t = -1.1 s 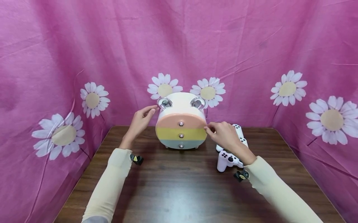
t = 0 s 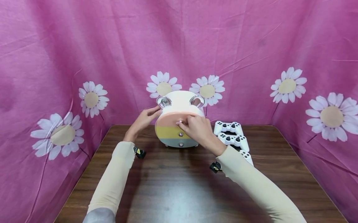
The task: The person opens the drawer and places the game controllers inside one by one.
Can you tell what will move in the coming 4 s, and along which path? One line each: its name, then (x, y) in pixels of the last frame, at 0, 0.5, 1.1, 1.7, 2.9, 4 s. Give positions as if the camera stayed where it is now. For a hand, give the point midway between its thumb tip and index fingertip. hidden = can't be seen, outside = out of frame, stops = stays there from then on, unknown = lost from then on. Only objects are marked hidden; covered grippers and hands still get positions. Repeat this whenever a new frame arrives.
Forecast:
peach drawer with silver knob: (180, 120) (181, 120) (180, 120) (181, 122) (182, 134) (182, 144)
right hand: (187, 126) (186, 127) (186, 125) (187, 128) (188, 143) (186, 157)

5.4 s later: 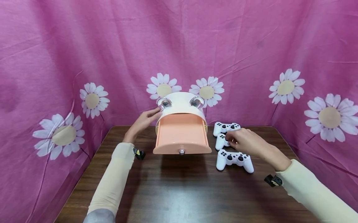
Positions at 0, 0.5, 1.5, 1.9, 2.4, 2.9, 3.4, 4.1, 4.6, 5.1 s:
white game controller: (235, 159) (235, 159) (233, 158) (233, 157) (234, 157) (238, 148) (241, 137) (232, 128) (223, 123) (210, 117)
right hand: (232, 144) (234, 158) (235, 160) (236, 161) (238, 162) (240, 150) (242, 138) (238, 133) (230, 127) (217, 120)

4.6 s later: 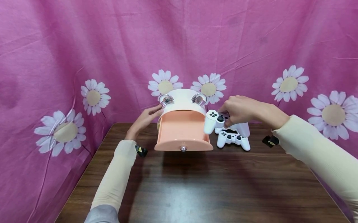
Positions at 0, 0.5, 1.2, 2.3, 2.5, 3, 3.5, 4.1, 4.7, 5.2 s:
peach drawer with silver knob: (183, 142) (183, 142) (183, 142) (183, 142) (183, 142) (183, 142) (183, 142) (183, 143) (183, 136) (182, 125)
white game controller: (227, 120) (213, 114) (193, 118) (185, 124) stops
right hand: (232, 125) (219, 117) (195, 120) (185, 126) (186, 125) (191, 120) (192, 148) (188, 154) (190, 146) (188, 132)

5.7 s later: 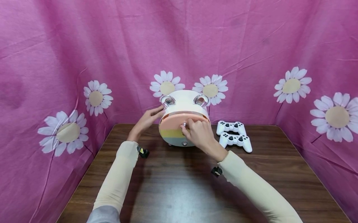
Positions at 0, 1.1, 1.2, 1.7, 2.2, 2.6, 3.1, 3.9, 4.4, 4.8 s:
yellow drawer with silver knob: (180, 133) (180, 133) (180, 133) (183, 131) (183, 131) (183, 131) (184, 133) (184, 143) (185, 150) (185, 152)
right hand: (190, 128) (189, 128) (188, 130) (188, 138) (189, 137) (189, 137) (190, 139) (189, 153) (189, 160) (191, 163)

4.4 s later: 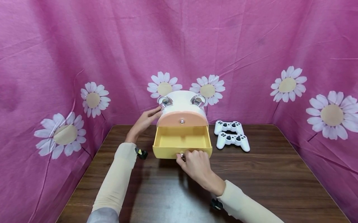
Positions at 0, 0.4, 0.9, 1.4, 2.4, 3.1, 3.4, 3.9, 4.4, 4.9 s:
right hand: (187, 160) (188, 163) (188, 164) (190, 164) (230, 129) (234, 137) (235, 141) (235, 143) (234, 143) (237, 138)

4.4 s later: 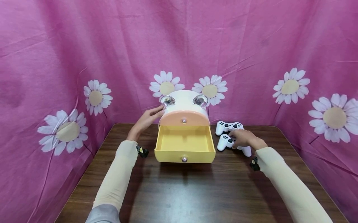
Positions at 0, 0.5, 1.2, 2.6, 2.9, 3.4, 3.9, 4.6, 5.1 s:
white game controller: (234, 142) (237, 137) (239, 130) (230, 120) (225, 119) (213, 120) (202, 124) (188, 134) (187, 139)
right hand: (236, 144) (238, 138) (239, 132) (233, 123) (229, 123) (217, 123) (205, 127) (188, 137) (188, 142)

